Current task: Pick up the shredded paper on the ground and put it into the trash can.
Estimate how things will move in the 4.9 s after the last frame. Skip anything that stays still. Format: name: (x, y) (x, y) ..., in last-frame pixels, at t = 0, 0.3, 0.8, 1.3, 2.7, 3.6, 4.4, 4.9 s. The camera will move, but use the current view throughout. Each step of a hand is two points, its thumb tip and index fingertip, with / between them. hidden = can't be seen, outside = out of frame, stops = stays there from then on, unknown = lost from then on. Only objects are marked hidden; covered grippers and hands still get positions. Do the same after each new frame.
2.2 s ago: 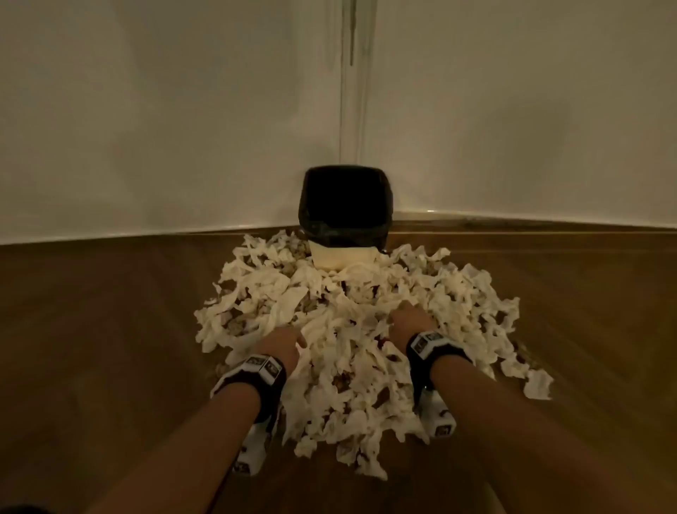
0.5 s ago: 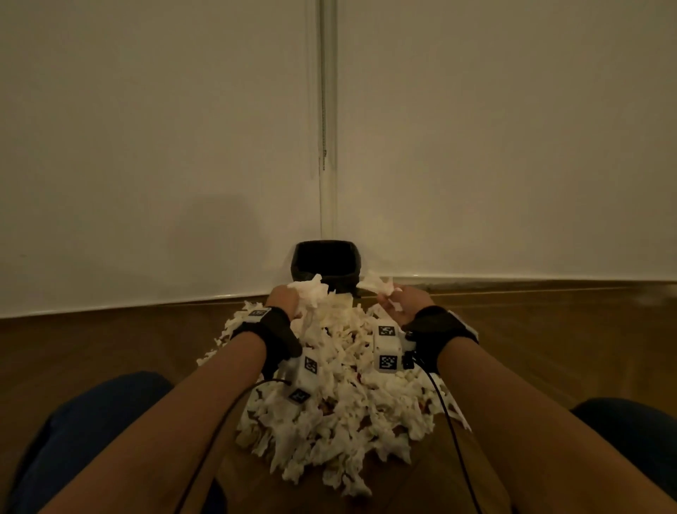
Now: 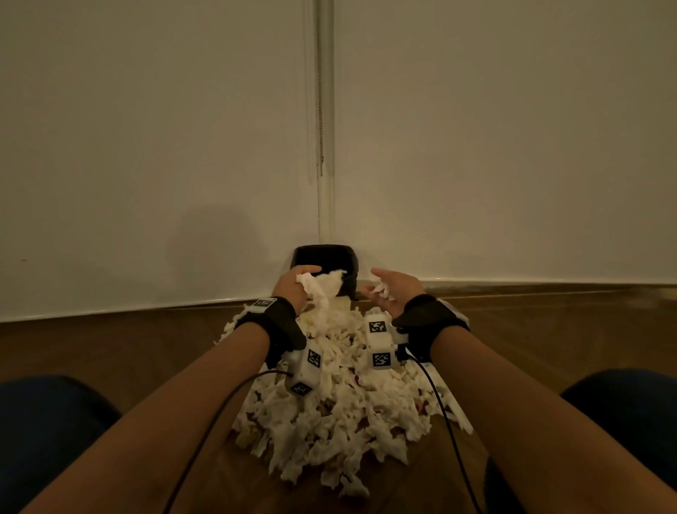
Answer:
handful of white paper scraps: (322, 286) (304, 288) (311, 268) (305, 269) hidden hidden hidden hidden
handful of white paper scraps: (381, 289) (382, 290) (355, 269) (349, 273) hidden hidden hidden hidden
white paper scrap: hidden hidden hidden hidden hidden (336, 360) (334, 305) (323, 243)
white paper scrap: hidden hidden hidden hidden hidden (377, 358) (370, 307) (345, 249)
left hand: (311, 279)/(322, 274) (300, 286)/(305, 284) (302, 255)/(304, 259) (291, 238)/(298, 257) (331, 357)/(337, 361) (333, 360)/(331, 355) (326, 304)/(325, 303) (319, 240)/(319, 238)
right hand: (374, 275)/(373, 274) (372, 278)/(361, 274) (353, 261)/(347, 254) (344, 268)/(346, 273) (387, 363)/(383, 364) (383, 362)/(382, 355) (374, 309)/(377, 302) (348, 247)/(346, 242)

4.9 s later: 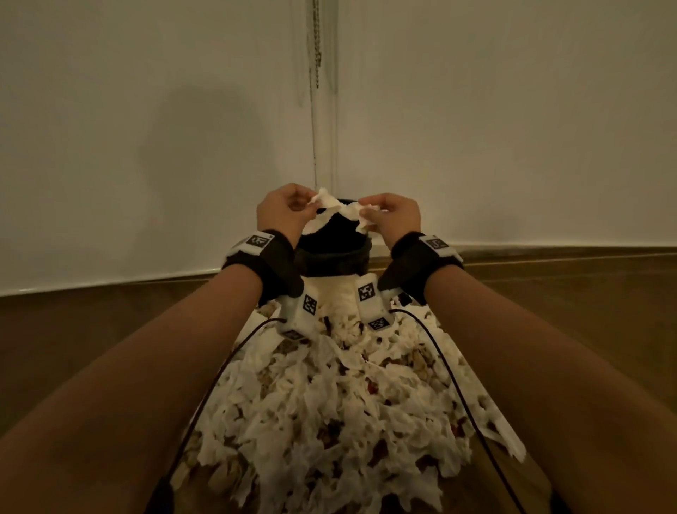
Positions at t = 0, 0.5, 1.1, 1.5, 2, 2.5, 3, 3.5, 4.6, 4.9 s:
white paper scrap: (323, 207) (314, 246) hidden hidden hidden hidden hidden hidden hidden hidden
white paper scrap: (358, 215) (341, 246) hidden hidden hidden hidden hidden hidden hidden hidden
white paper scrap: hidden hidden hidden hidden hidden (327, 376) (314, 349) (293, 250) hidden hidden
white paper scrap: hidden hidden hidden hidden hidden (397, 361) (378, 363) (360, 258) hidden hidden
left hand: (317, 203)/(316, 198) (292, 241)/(288, 227) (326, 314)/(338, 317) (334, 380)/(336, 379) (329, 389)/(332, 387) (322, 387)/(330, 380) (305, 361)/(306, 348) (285, 263)/(291, 269) (314, 282)/(320, 269) (338, 324)/(347, 318)
right hand: (362, 212)/(359, 205) (347, 244)/(347, 223) (386, 316)/(381, 323) (401, 376)/(398, 380) (374, 403)/(380, 368) (394, 372)/(400, 355) (383, 351)/(387, 348) (363, 261)/(364, 253) (379, 258)/(368, 262) (406, 306)/(393, 307)

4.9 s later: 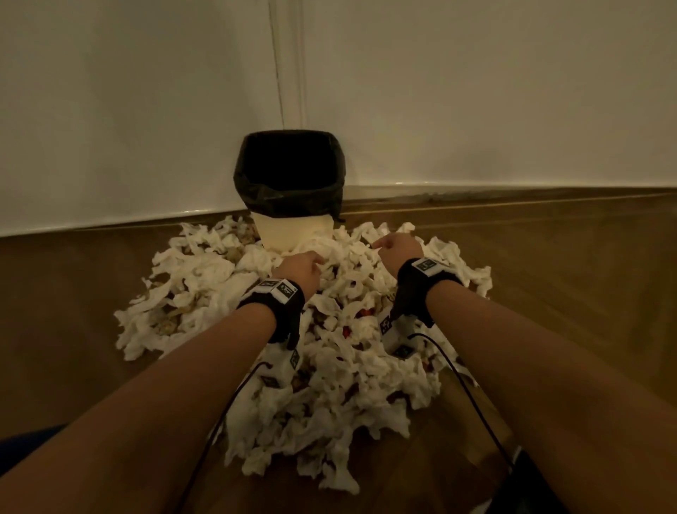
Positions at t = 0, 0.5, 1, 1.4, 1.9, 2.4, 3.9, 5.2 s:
handful of white paper scraps: hidden hidden hidden (323, 304) (287, 234) (256, 135) hidden hidden
handful of white and brown paper scraps: hidden hidden (384, 298) (374, 273) (367, 220) (332, 109) hidden hidden
left hand: (313, 266)/(323, 260) (333, 312)/(336, 296) (323, 326)/(323, 315) (311, 301)/(316, 305) (281, 236)/(280, 219) (246, 132)/(243, 122) (289, 310)/(296, 315) (318, 327)/(319, 320)
right hand: (385, 246)/(372, 247) (374, 311)/(383, 286) (380, 301)/(378, 291) (370, 270)/(378, 261) (383, 216)/(384, 198) (347, 91)/(346, 78) (315, 358)/(323, 328) (366, 291)/(363, 284)

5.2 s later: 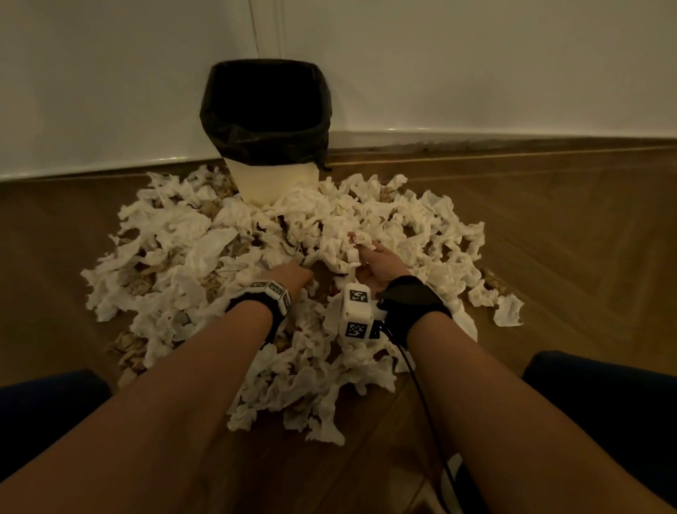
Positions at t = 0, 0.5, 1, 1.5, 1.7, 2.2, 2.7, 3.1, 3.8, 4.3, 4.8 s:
handful of white and red paper scraps: (309, 265) (306, 220) (249, 99) (241, 15) (247, 28) (261, 110) hidden hidden hidden hidden hidden
handful of white paper scraps: (358, 251) (395, 206) (384, 69) outside outside (299, 85) hidden hidden hidden hidden hidden
handful of white paper scraps: hidden hidden hidden hidden hidden hidden hidden hidden hidden (337, 275) (331, 257)
handful of white and brown paper scraps: hidden hidden hidden hidden hidden hidden hidden hidden hidden (393, 294) (402, 268)
left hand: (306, 285)/(307, 278) (297, 212)/(303, 203) (239, 92)/(246, 76) outside (247, 12)/(238, 4) (251, 118)/(249, 92) (257, 117)/(271, 111) (337, 257)/(344, 256) (338, 295)/(352, 289) (326, 287)/(339, 272) (340, 270)/(320, 259)
right hand: (357, 248)/(354, 240) (394, 197)/(381, 194) (424, 26)/(388, 59) outside outside (311, 65)/(294, 63) (338, 109)/(326, 104) (391, 240)/(374, 244) (421, 284)/(407, 279) (368, 321)/(375, 300) (384, 279)/(405, 269)

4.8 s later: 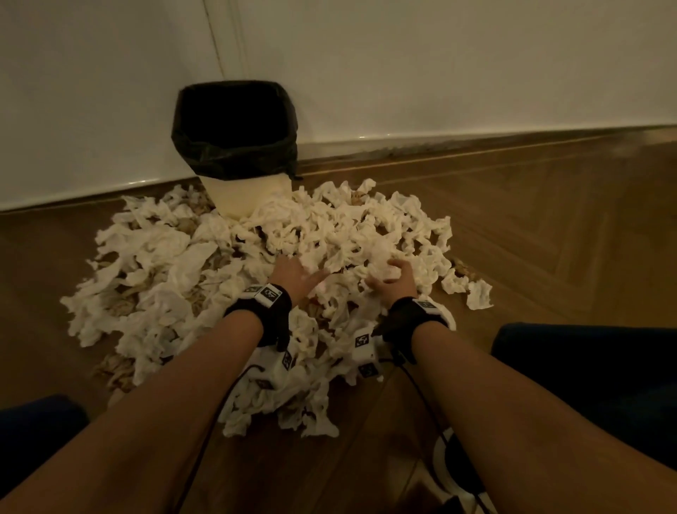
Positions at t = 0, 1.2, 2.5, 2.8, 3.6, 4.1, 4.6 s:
handful of white paper scraps: (311, 261) (205, 75) hidden hidden hidden hidden hidden
handful of white and brown paper scraps: (379, 265) (301, 75) hidden hidden hidden hidden hidden
handful of white paper scraps: hidden hidden hidden hidden (352, 320) (343, 296) (342, 295)
left hand: (321, 272)/(302, 265) (201, 74)/(195, 48) (241, 156)/(261, 169) (299, 265)/(314, 267) (299, 298)/(307, 301) (313, 344)/(311, 316) (303, 304)/(313, 300)
right hand: (363, 277)/(382, 266) (310, 76)/(309, 56) (345, 166)/(334, 164) (366, 264)/(358, 266) (338, 343)/(342, 329) (355, 278)/(346, 289) (355, 281)/(347, 278)

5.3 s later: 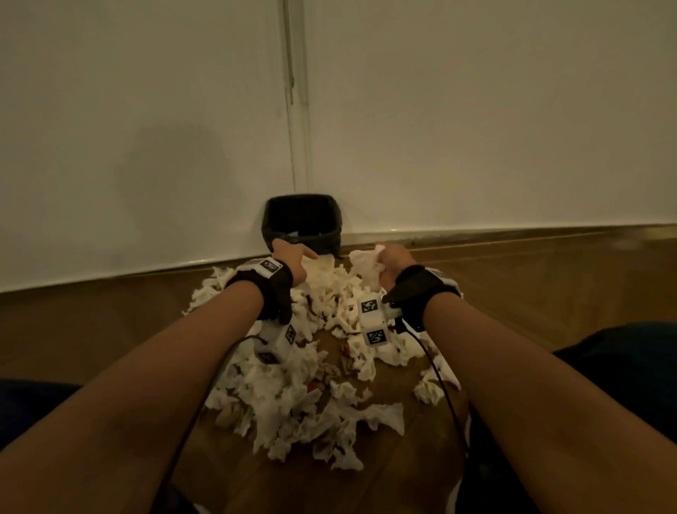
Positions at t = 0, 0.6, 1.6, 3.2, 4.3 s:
handful of white paper scraps: (304, 276) (289, 230) (286, 213) hidden hidden
handful of white paper scraps: (367, 265) (345, 219) (322, 214) hidden hidden
handful of white and brown paper scraps: hidden hidden hidden (345, 362) (359, 349)
left hand: (298, 271)/(312, 255) (283, 211)/(288, 209) (290, 211)/(271, 203) (330, 341)/(336, 346) (329, 344)/(340, 334)
right hand: (376, 256)/(372, 249) (348, 210)/(352, 204) (322, 221)/(328, 214) (350, 387)/(351, 388) (382, 342)/(375, 360)

